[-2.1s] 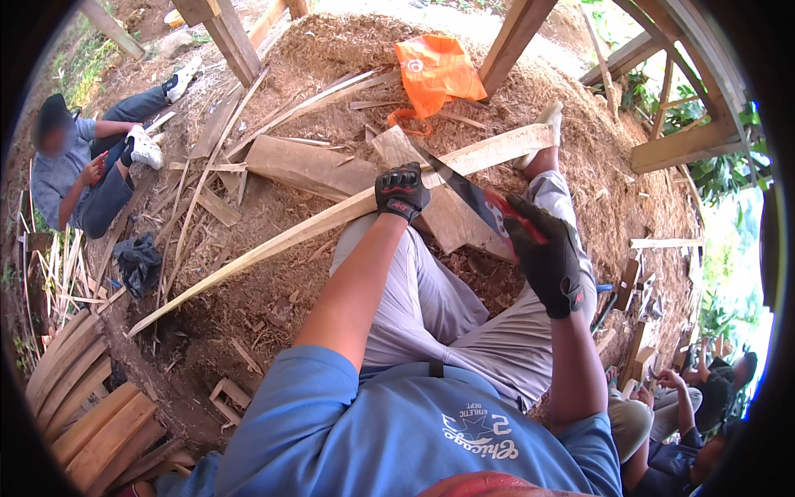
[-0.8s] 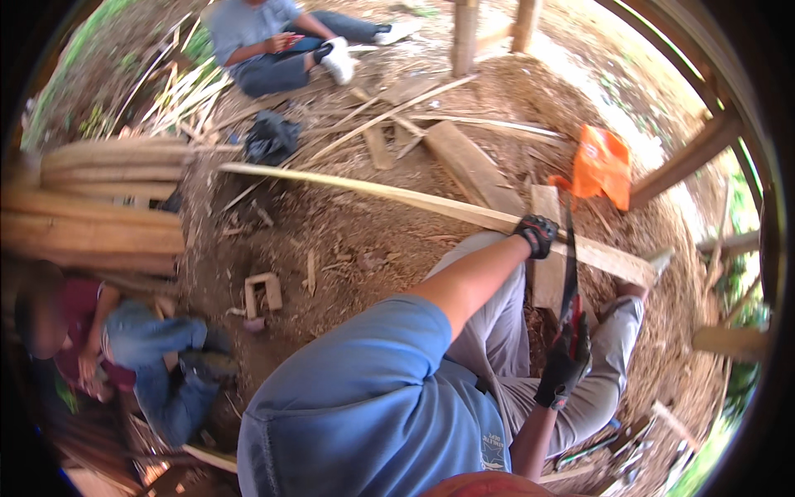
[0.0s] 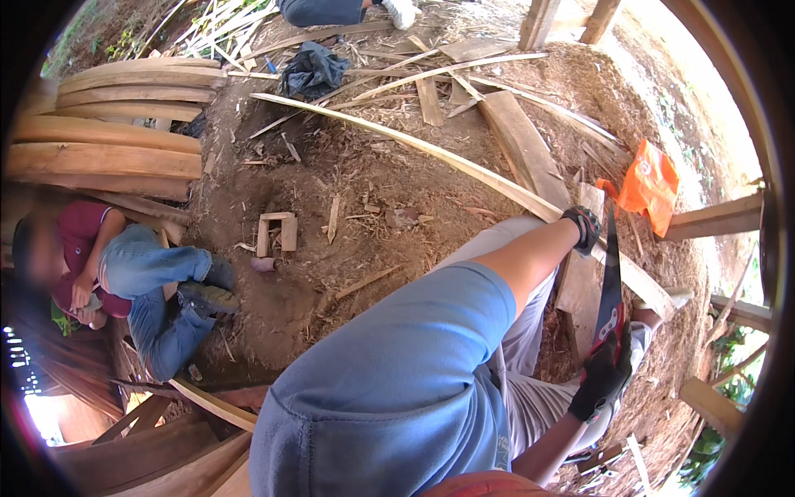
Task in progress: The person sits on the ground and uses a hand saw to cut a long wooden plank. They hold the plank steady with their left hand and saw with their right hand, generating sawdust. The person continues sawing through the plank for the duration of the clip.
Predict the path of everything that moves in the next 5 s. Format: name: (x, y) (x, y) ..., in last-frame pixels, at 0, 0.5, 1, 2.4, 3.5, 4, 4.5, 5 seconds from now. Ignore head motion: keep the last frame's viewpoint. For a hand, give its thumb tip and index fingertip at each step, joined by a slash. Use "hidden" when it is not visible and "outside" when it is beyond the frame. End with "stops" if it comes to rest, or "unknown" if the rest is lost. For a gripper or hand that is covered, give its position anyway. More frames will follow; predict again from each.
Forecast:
hand saw with red handle: (610, 288) (609, 297) (601, 321) (603, 291) (588, 339) (607, 339) (607, 333) (607, 328)
long pale wooden plank: (507, 188) (519, 193) (501, 205) (517, 207) stops
left hand: (583, 251)/(586, 237) (571, 231)/(573, 218) (569, 247)/(575, 233) stops
right hand: (614, 335)/(626, 322) (602, 330)/(616, 318) (586, 359)/(601, 346) (591, 331)/(603, 322) (542, 398)/(572, 387) (590, 389)/(610, 373) (589, 379)/(610, 365) (597, 372)/(615, 356)

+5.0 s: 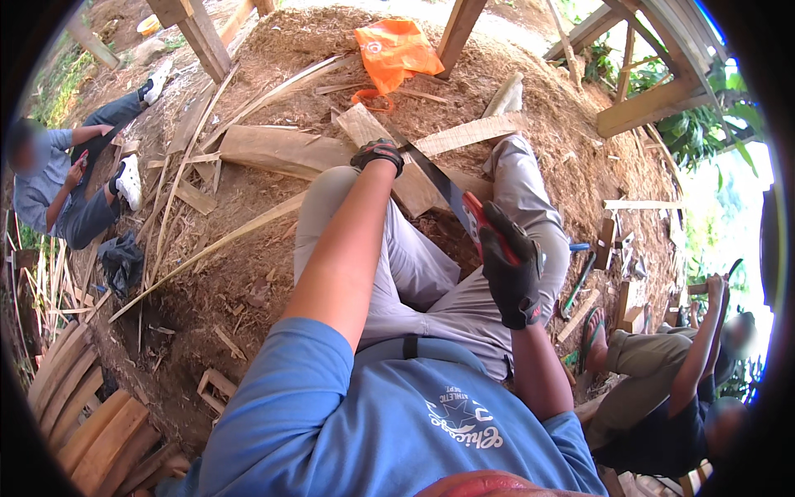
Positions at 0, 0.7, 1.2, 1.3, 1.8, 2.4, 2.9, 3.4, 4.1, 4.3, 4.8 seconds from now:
hand saw with red handle: (452, 196) (444, 197) (446, 205) (451, 209) (445, 214) (449, 233) (442, 228) (445, 229) (438, 215) stops
long pale wooden plank: (296, 203) (290, 208) (238, 235) (253, 229) (255, 239) (259, 237) (262, 236) (285, 222) (282, 221) (281, 220) (275, 223)
left hand: (388, 165)/(382, 155) (382, 163)/(374, 155) (297, 191)/(294, 182) (308, 197)/(307, 180) (316, 209)/(311, 192) (313, 205)/(312, 197) (380, 163)/(358, 147) (398, 197)/(395, 174) (385, 186)/(378, 169) (387, 185)/(378, 168) (316, 176)/(319, 173)
right hand: (485, 232)/(487, 204) (474, 240)/(472, 219) (473, 255)/(473, 234) (476, 258)/(478, 236) (477, 263)/(478, 241) (473, 283)/(475, 262) (467, 275)/(469, 253) (464, 274)/(469, 250) (459, 268)/(460, 242) (452, 269)/(454, 241) (455, 259)/(458, 238)

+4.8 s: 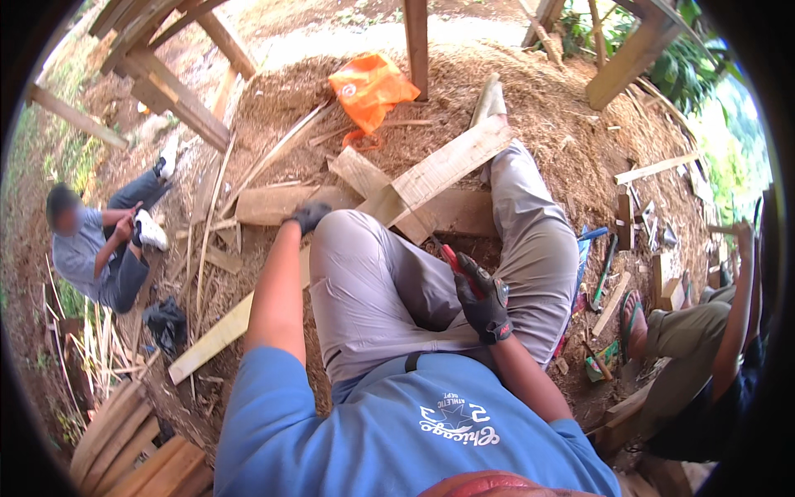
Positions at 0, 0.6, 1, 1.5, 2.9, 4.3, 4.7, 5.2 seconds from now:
hand saw with red handle: (435, 240) (425, 218) (411, 210) (456, 235) (356, 157) (425, 229) (371, 153) (351, 152)
long pale wooden plank: (302, 267) (271, 264) (279, 249) (317, 217) (303, 243) stops
left hand: (331, 219)/(335, 216) (318, 216)/(310, 208) (329, 214)/(312, 198) (381, 173)/(362, 157) (381, 190)/(366, 180) stops
right hand: (461, 277)/(460, 257) (451, 262)/(445, 240) (441, 253)/(439, 229) (491, 298)/(494, 269) (382, 177)/(384, 162) (480, 305)/(479, 261) (404, 191)/(406, 162) (375, 172)/(369, 153)

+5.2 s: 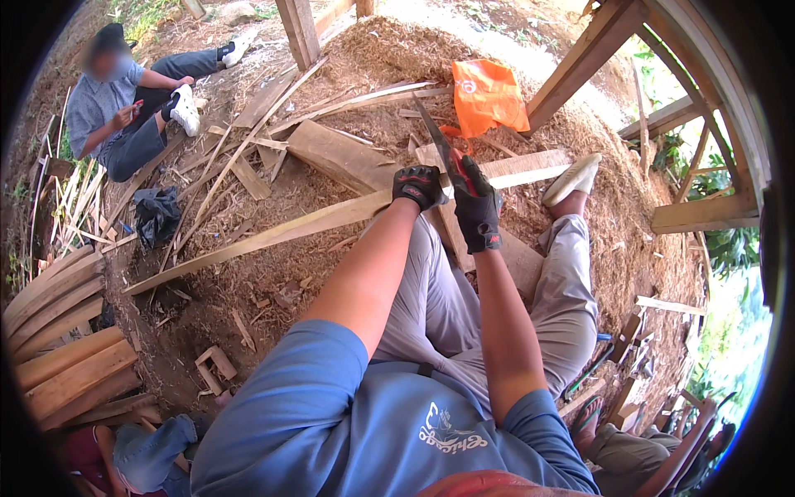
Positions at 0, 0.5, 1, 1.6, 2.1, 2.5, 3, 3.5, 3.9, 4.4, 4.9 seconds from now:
hand saw with red handle: (443, 149) (461, 198) (502, 305) (441, 145) (446, 156) (462, 201) (502, 313) (453, 149) (445, 140) (454, 181) (490, 303)
right hand: (457, 182)/(460, 161) (471, 237)/(477, 212) (514, 400)/(532, 377) (457, 182)/(464, 163) (462, 197)/(467, 172) (475, 247)/(481, 220) (512, 402)/(527, 377) (473, 196)/(480, 174) (459, 182)/(466, 162) (466, 227)/(471, 199) (502, 385)/(515, 358)

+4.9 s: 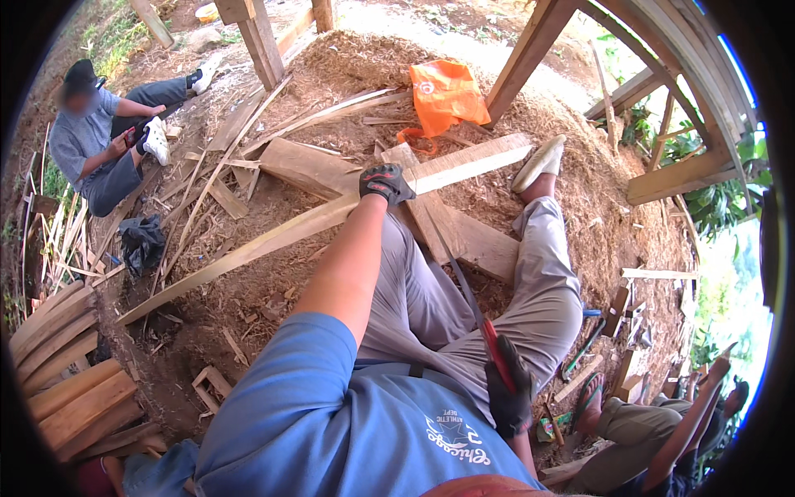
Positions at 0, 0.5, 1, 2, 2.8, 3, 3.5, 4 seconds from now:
hand saw with red handle: (466, 288) (451, 191) (404, 144) (433, 234) (446, 173) (401, 139) (406, 149) (421, 201)
left hand: (416, 195)/(398, 176) (411, 197)/(397, 178) (403, 186)/(401, 181) (401, 196)/(387, 181) (411, 193)/(401, 178) (400, 184)/(395, 175) (407, 193)/(399, 179) (407, 196)/(394, 177)
right hand: (491, 367)/(499, 338) (480, 247)/(491, 218) (423, 189)/(427, 165) (455, 302)/(460, 272) (470, 227)/(478, 199) (420, 172)/(425, 151) (421, 193)/(426, 169) (437, 241)/(439, 212)

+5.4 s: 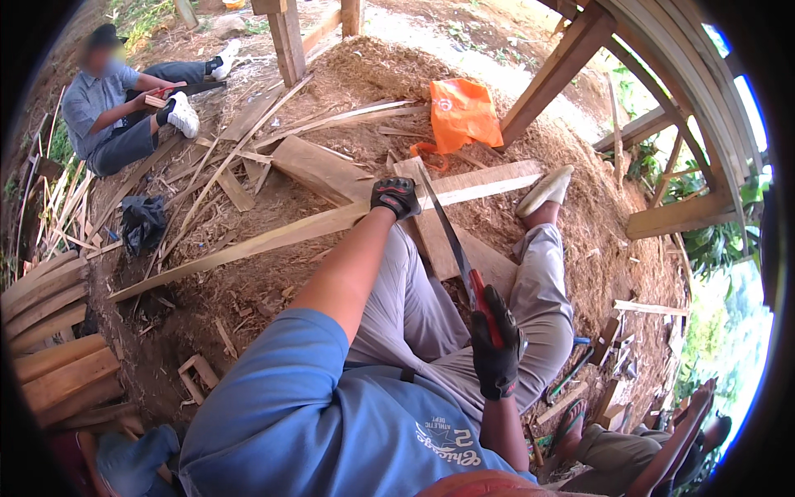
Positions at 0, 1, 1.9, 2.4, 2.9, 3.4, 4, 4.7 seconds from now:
hand saw with red handle: (456, 246) (469, 261) (454, 244) (430, 195) (430, 199) (446, 239) (461, 240) (422, 182)
right hand: (477, 317)/(490, 289) (495, 328)/(507, 300) (473, 305)/(482, 280) (441, 236)/(444, 216) (428, 244)/(445, 220) (455, 302)/(468, 275) (477, 306)/(491, 277) (429, 226)/(436, 207)

